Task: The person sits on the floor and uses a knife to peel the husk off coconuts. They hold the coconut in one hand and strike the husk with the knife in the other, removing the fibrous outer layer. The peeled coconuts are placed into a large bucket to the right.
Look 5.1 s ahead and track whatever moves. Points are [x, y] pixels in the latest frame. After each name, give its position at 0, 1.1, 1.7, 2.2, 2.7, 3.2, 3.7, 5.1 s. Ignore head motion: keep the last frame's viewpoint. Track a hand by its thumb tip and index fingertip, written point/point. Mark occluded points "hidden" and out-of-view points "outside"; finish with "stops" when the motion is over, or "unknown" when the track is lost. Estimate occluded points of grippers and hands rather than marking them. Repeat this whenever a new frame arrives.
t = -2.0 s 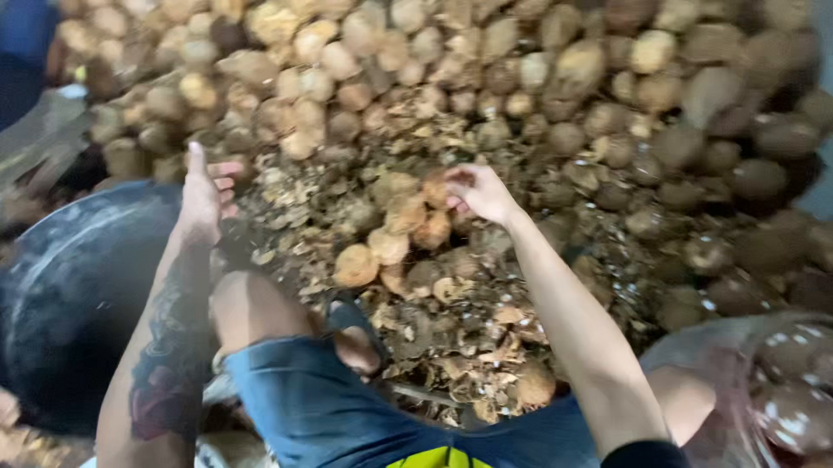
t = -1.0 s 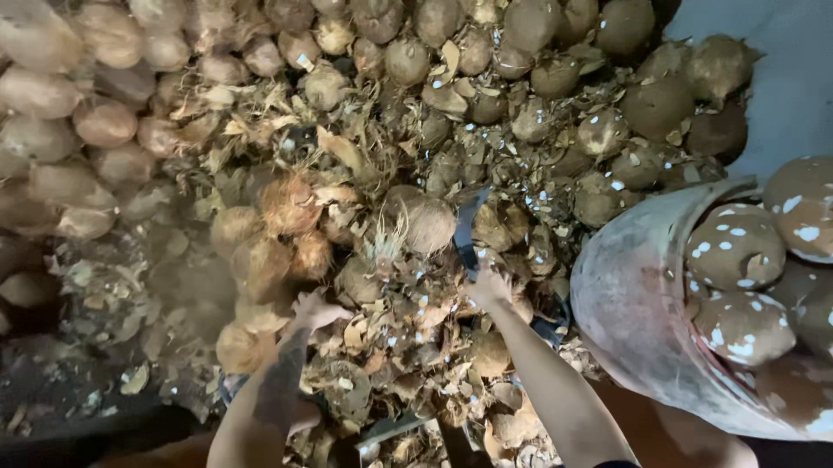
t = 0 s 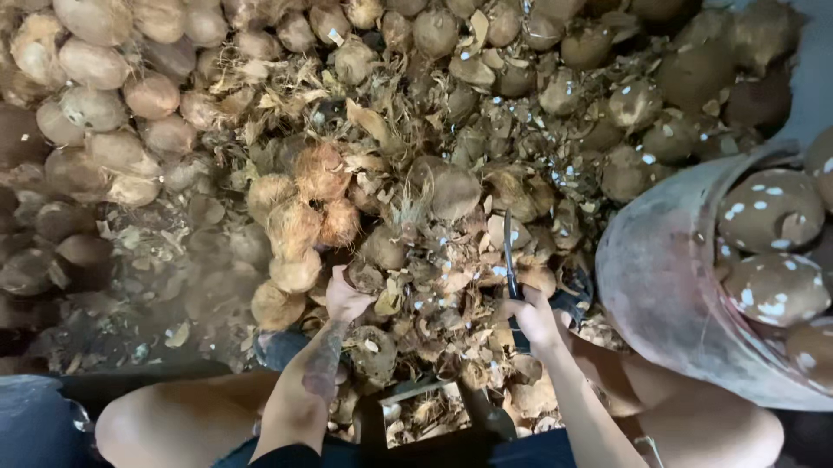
curved machete knife: [509, 254] [454, 298] [441, 353] [449, 350] [464, 272] [496, 208] [484, 249] [484, 249]
brown coconut: [363, 279] [377, 304] [348, 309] [350, 310] [322, 303] [347, 299] [376, 300] [401, 317]
left hand: [380, 302]/[351, 272] [334, 291]/[351, 289] [311, 294]/[329, 290] [301, 295]/[315, 291] [269, 304]/[292, 287] [288, 285]/[314, 280] [346, 283]/[370, 288] [377, 297]/[405, 297]
right hand: [505, 315]/[506, 313] [438, 344]/[440, 328] [462, 401]/[462, 404] [468, 399]/[470, 394] [461, 328]/[475, 327] [474, 245]/[494, 247] [413, 304]/[393, 297] [431, 294]/[430, 299]

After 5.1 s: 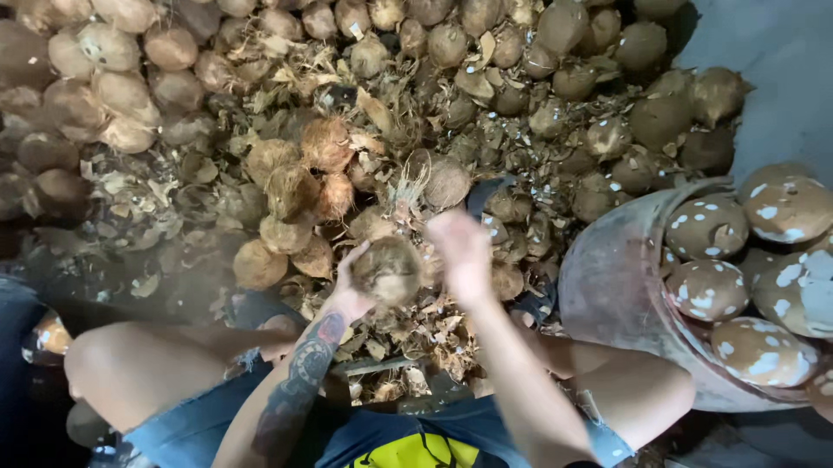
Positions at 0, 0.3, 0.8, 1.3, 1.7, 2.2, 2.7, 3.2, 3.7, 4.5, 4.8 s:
brown coconut: [387, 272] [379, 276] [388, 299] [388, 282] [384, 284] [386, 309] [378, 295] [377, 305] [391, 308] [339, 269] [343, 268]
tuft of husk fibre: hidden hidden hidden hidden hidden [403, 270] [543, 218] hidden hidden hidden hidden
long strip of husk fibre: hidden hidden hidden hidden hidden hidden hidden hidden [404, 255] [519, 182] [402, 131]
left hand: [369, 248]/[392, 256] [372, 249]/[390, 257] [371, 252]/[403, 247] [377, 254]/[398, 261] [384, 265]/[404, 270] [390, 256]/[406, 266] [363, 277]/[373, 283] [386, 271]/[395, 291] [386, 288]/[403, 268] [303, 255]/[338, 246] [308, 267]/[339, 248]
right hand: [425, 230]/[423, 235] [397, 249]/[384, 283] [502, 185]/[477, 240] [375, 256]/[378, 266] [351, 273]/[365, 291] [447, 215]/[435, 269] [617, 157]/[562, 199] [387, 260]/[388, 291] [463, 210]/[442, 270] [558, 191]/[567, 172] [426, 138]/[441, 145]

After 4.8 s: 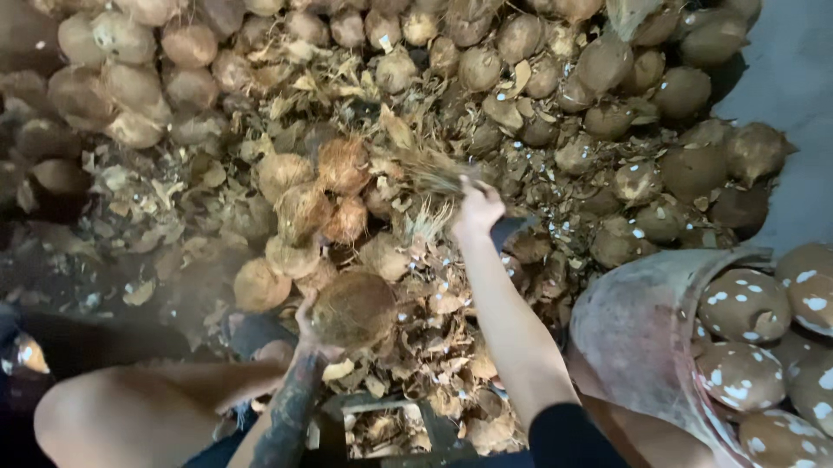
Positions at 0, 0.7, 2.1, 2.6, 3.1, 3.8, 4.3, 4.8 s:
curved machete knife: [505, 230] [505, 230] [507, 326] [433, 409] [447, 451] [414, 388] [412, 385] [407, 372]
brown coconut: [353, 311] [359, 280] [371, 303] [355, 317] [353, 322] [360, 329] [356, 330] [353, 326]
left hand: [317, 308]/[350, 287] [330, 265]/[355, 267] [326, 278]/[357, 271] [322, 303]/[339, 296] [323, 309]/[340, 305] [341, 316]/[354, 313] [344, 318]/[352, 315] [326, 313]/[342, 308]
right hand: [455, 180]/[469, 188] [499, 260]/[505, 264] [445, 346]/[459, 352] [414, 431]/[418, 444] [408, 446]/[407, 451] [401, 439]/[407, 445] [402, 439]/[413, 467] [396, 427]/[406, 434]

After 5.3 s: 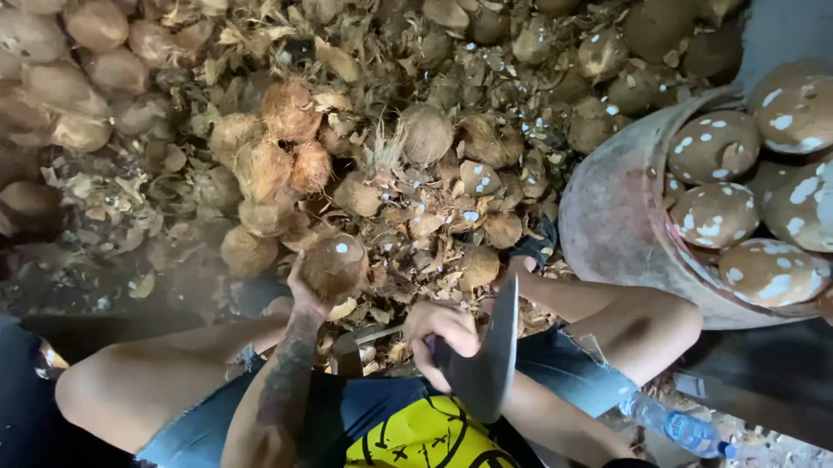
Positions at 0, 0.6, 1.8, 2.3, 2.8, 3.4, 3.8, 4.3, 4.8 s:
curved machete knife: [492, 351] [496, 342] [429, 319] [381, 290] [400, 291] [466, 385] [456, 271] [392, 293] [432, 313]
left hand: [305, 258]/[330, 248] [302, 254]/[326, 248] [308, 247]/[332, 244] [318, 247]/[344, 241] [324, 247]/[343, 244] [316, 245]/[341, 244] [315, 240]/[337, 239] [322, 245]/[345, 245] [302, 252]/[324, 247]
right hand: [416, 350]/[420, 360] [416, 339]/[410, 347] [451, 333]/[455, 354] [399, 366]/[403, 365] [413, 338]/[414, 343] [411, 366]/[420, 370] [422, 343]/[429, 353] [411, 354]/[423, 368] [405, 338]/[419, 343]

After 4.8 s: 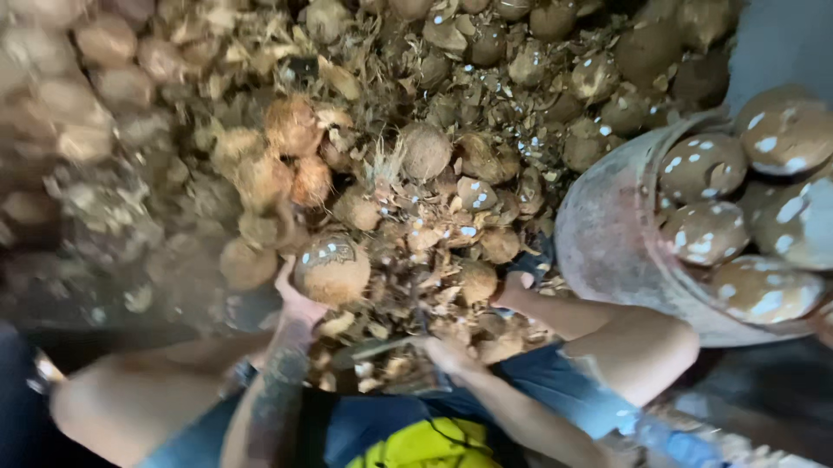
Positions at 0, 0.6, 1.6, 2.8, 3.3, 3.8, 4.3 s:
curved machete knife: [424, 328] [419, 329] [514, 389] [459, 394] [402, 361] [393, 321] [399, 300]
brown coconut: [332, 269] [328, 268] [325, 283] [335, 291] [331, 276] [337, 279] [329, 274]
left hand: [294, 269]/[316, 264] [289, 266]/[315, 259] [292, 266]/[320, 265] [310, 272]/[331, 273] [298, 265]/[327, 259] [306, 265]/[331, 261] [301, 262]/[324, 260]
right hand: [398, 353]/[412, 359] [397, 355]/[411, 368] [411, 358]/[405, 349] [409, 365]/[416, 365] [408, 388]/[403, 385] [408, 384]/[418, 389] [410, 361]/[423, 372]

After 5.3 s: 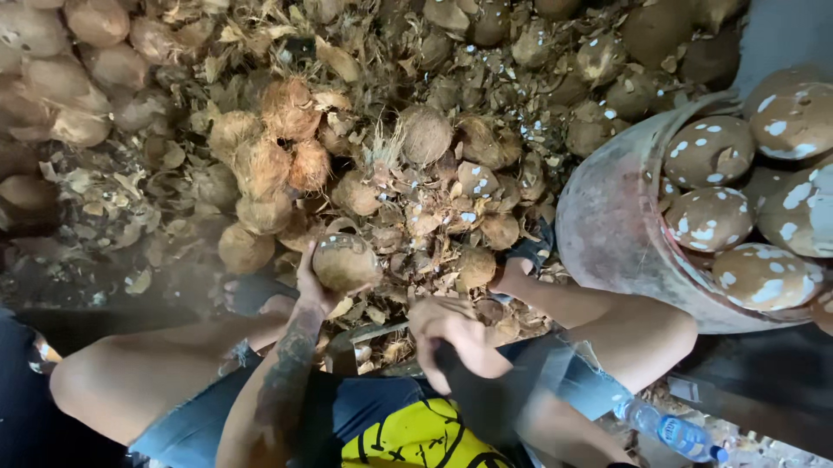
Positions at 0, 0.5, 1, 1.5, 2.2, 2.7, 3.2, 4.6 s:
curved machete knife: [501, 390] [485, 331] [396, 290] [438, 341] [418, 232] [425, 292] [384, 284] [417, 270]
brown coconut: [345, 263] [340, 257] [339, 254] [334, 255] [336, 259] [328, 256] [334, 259] [326, 249]
left hand: [314, 246]/[343, 248] [308, 242]/[342, 243] [301, 238]/[327, 233] [300, 242]/[331, 244] [297, 238]/[326, 237] [287, 241]/[314, 236] [307, 243]/[327, 245] [278, 238]/[315, 229]
right hand: [413, 344]/[416, 347] [415, 340]/[415, 328] [406, 359]/[408, 357] [401, 339]/[409, 344] [396, 334]/[403, 323] [397, 333]/[408, 326] [398, 342]/[405, 341] [412, 324]/[417, 344]

